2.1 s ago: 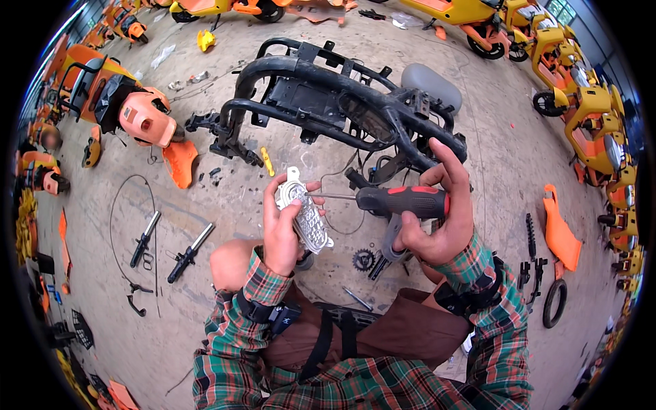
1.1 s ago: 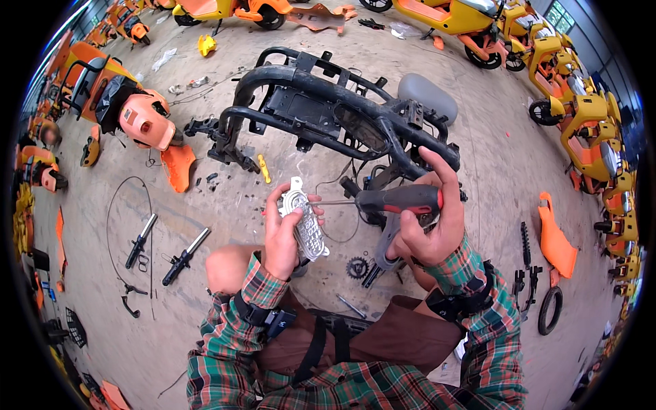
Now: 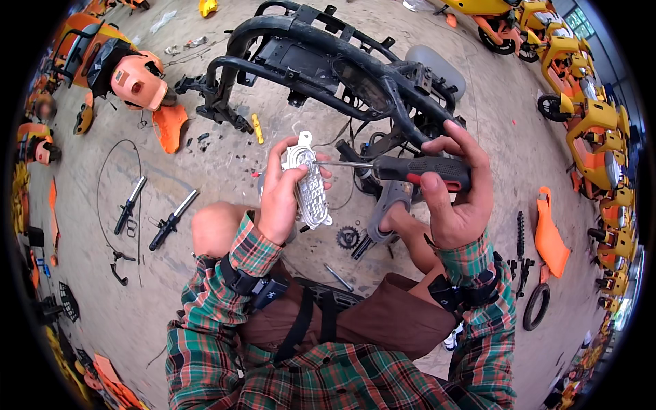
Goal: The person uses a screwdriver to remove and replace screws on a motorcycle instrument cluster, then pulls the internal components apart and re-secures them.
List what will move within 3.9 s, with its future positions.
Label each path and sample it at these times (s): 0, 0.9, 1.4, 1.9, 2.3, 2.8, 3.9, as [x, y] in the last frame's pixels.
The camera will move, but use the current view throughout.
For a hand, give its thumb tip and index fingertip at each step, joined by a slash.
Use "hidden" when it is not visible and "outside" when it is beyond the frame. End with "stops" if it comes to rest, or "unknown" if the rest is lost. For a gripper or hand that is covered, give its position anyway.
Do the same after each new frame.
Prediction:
white oval instrument cluster: [309, 184] [298, 188] [308, 190] [320, 192] [311, 192] [314, 193] [327, 197]
black and red screwdriver: [406, 170] [393, 166] [430, 179] [384, 172] [354, 182] [355, 185] [364, 196]
left hand: [299, 168]/[301, 137] [287, 169]/[290, 140] [296, 166]/[303, 140] [295, 158]/[320, 140] [292, 167]/[309, 144] [296, 169]/[310, 144] [317, 172]/[322, 145]
right hand: [431, 189]/[449, 123] [418, 176]/[452, 114] [455, 171]/[491, 131] [364, 171]/[367, 161] [325, 185]/[333, 170] [329, 182]/[334, 171] [340, 195]/[343, 184]

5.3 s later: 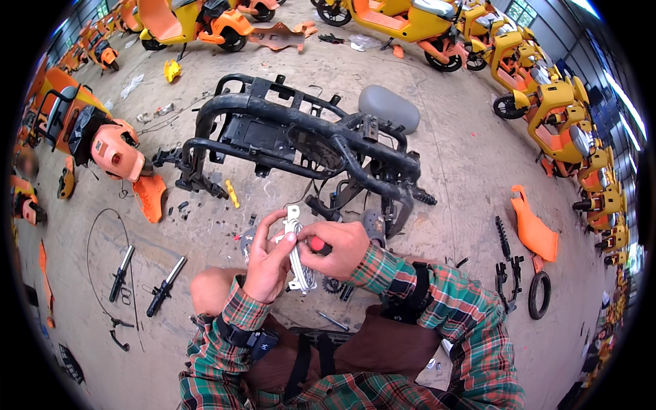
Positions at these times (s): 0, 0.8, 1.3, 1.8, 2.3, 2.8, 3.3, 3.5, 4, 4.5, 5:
white oval instrument cluster: [296, 251] [266, 220] [296, 248] [269, 236] [249, 238] [246, 235] [269, 235] [269, 243] [279, 251] [281, 250] [273, 249]
black and red screwdriver: [319, 246] [320, 240] [321, 236] [341, 241] [335, 254] [332, 263] [329, 268] [327, 240] [353, 233] [353, 237] [338, 250]
left hand: [291, 236]/[286, 212] [259, 222]/[266, 206] [284, 219]/[287, 202] [251, 207]/[252, 199] [233, 211]/[237, 201] [232, 213]/[238, 205] [247, 205]/[261, 198] [243, 210]/[266, 207] [267, 225]/[279, 209] [272, 225]/[280, 211] [264, 226]/[269, 212]
right hand: [305, 247]/[304, 237] [279, 240]/[286, 226] [302, 243]/[310, 229] [324, 251]/[328, 249] [313, 285]/[319, 284] [314, 302]/[318, 302] [315, 274]/[315, 270] [313, 244]/[313, 242] [412, 215]/[405, 210] [403, 229]/[402, 224] [371, 251]/[348, 239]

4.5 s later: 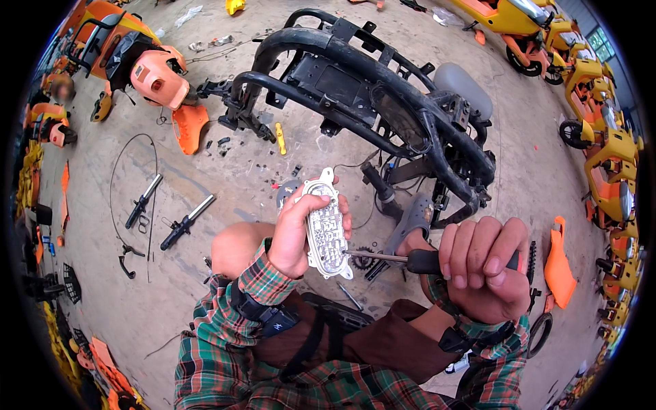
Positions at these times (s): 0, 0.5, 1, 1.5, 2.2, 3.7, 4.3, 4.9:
white oval instrument cluster: [326, 228] [316, 223] [302, 217] [302, 217] [307, 217] [299, 215] [304, 216] [298, 217]
black and red screwdriver: [436, 262] [414, 273] [406, 248] [410, 247] [403, 256] [406, 247] [418, 248] [412, 246]
left hand: [323, 198]/[336, 181] [312, 195]/[322, 179] [296, 190]/[301, 173] [296, 189]/[302, 171] [303, 192]/[306, 173] [292, 190]/[295, 173] stops
right hand: [498, 276]/[497, 267] [454, 290]/[428, 262] [425, 257]/[435, 209] [414, 256]/[434, 218] [415, 264]/[432, 219] [412, 251]/[420, 213] [415, 259]/[435, 205] [416, 254]/[434, 195]

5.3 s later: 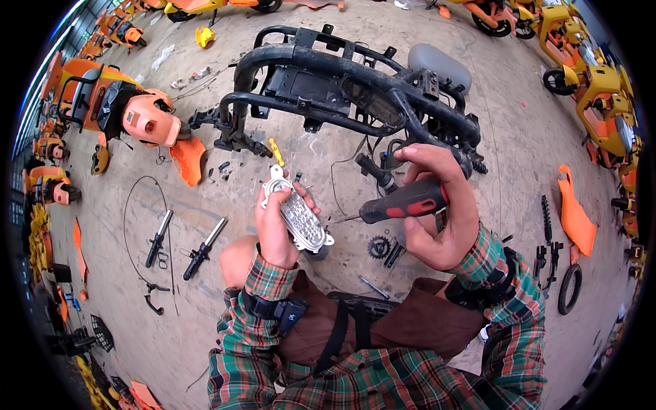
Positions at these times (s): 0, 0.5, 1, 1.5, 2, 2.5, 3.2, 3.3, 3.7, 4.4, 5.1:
white oval instrument cluster: [298, 213] [306, 213] [302, 215] [301, 218] [323, 220] [322, 219] [333, 222] [337, 223] [343, 224] [312, 207] [304, 203]
black and red screwdriver: [394, 206] [412, 204] [405, 199] [408, 197] [444, 175] [435, 176] [409, 205] [400, 212] [396, 220] [369, 223] hidden
left hand: [286, 190]/[287, 175] [291, 188]/[295, 172] [288, 189]/[293, 175] [286, 191]/[294, 174] [324, 198]/[326, 176] [328, 197]/[323, 176] [348, 209]/[339, 180] [354, 213]/[347, 182] [359, 212]/[355, 183] [314, 179]/[311, 167] [315, 185]/[308, 175]
right hand: [407, 212]/[408, 150] [412, 214]/[423, 152] [414, 205]/[425, 150] [422, 195]/[435, 144] [470, 167]/[479, 133] [456, 174]/[469, 136] [397, 211]/[393, 183] [388, 220]/[380, 197] [371, 223]/[366, 204] [354, 232]/[358, 223] [352, 270]/[352, 263]

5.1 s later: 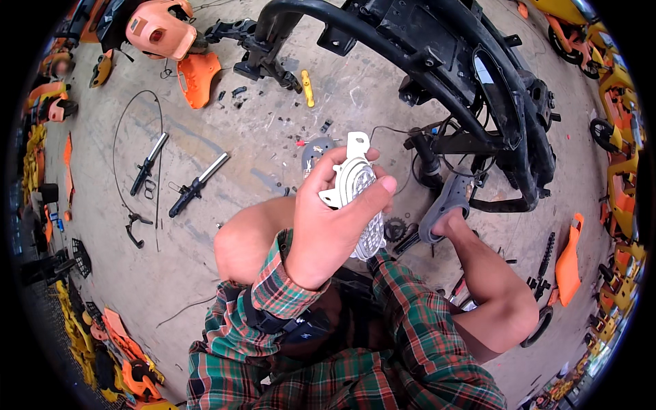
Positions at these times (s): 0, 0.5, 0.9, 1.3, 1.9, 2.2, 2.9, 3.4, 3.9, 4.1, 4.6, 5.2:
white oval instrument cluster: [361, 199] [382, 207] [369, 214] [375, 217] [376, 211] [371, 207] [376, 202] [386, 202] [368, 198] [359, 200] [358, 202] [374, 202]
black and red screwdriver: hidden hidden [512, 214] [528, 287] [520, 298] [515, 304] [491, 274] [502, 279] [493, 276] [486, 276] [492, 283] [504, 284]
left hand: [386, 181]/[375, 155] [383, 157]/[389, 154] [350, 152]/[384, 158] [336, 157]/[389, 160] [343, 154]/[388, 156] [339, 151]/[379, 153] [356, 152]/[383, 156] [373, 152]/[396, 158] [348, 150]/[374, 153] [336, 151]/[366, 154] [333, 152]/[364, 157] [355, 153]/[383, 158]
right hand: [356, 240]/[358, 232] [373, 204]/[379, 180] [550, 198]/[550, 169] [585, 290]/[587, 255] [562, 301]/[570, 269] [546, 306]/[566, 272] [528, 281]/[546, 232] [528, 282]/[553, 229] [518, 287]/[548, 229] [512, 266]/[547, 216] [511, 281]/[556, 226] [519, 294]/[554, 233]

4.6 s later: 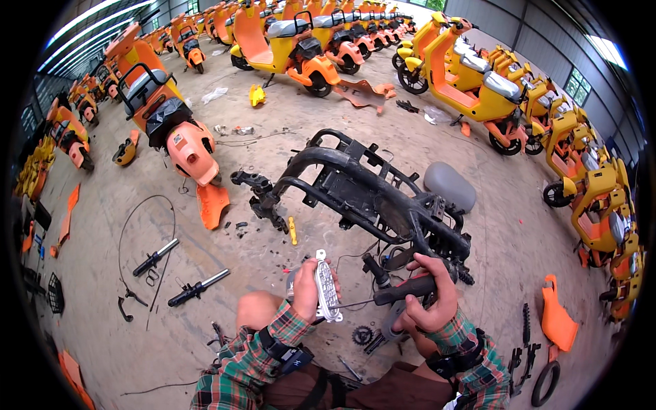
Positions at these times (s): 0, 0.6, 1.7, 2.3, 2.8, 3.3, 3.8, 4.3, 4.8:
white oval instrument cluster: [326, 288] [336, 288] [331, 287] [333, 288] [326, 288] [332, 288] [338, 290] [349, 293] [346, 289]
black and red screwdriver: [395, 293] [408, 297] [400, 295] [404, 297] [399, 296] [422, 291] [432, 285] [403, 276] [372, 292]
left hand: [311, 258]/[329, 263] [323, 259]/[339, 263] [313, 256]/[335, 260] [316, 255]/[338, 261] [308, 256]/[331, 261] [315, 255]/[339, 261] [328, 254]/[346, 261] [333, 260]/[357, 262] [330, 262]/[352, 261]
right hand: [408, 292]/[418, 256] [424, 303]/[427, 263] [416, 306]/[437, 258] [421, 300]/[443, 250] [423, 287]/[442, 241] [444, 283]/[465, 242] [447, 269]/[474, 237] [385, 277]/[387, 263] [348, 302]/[354, 275]

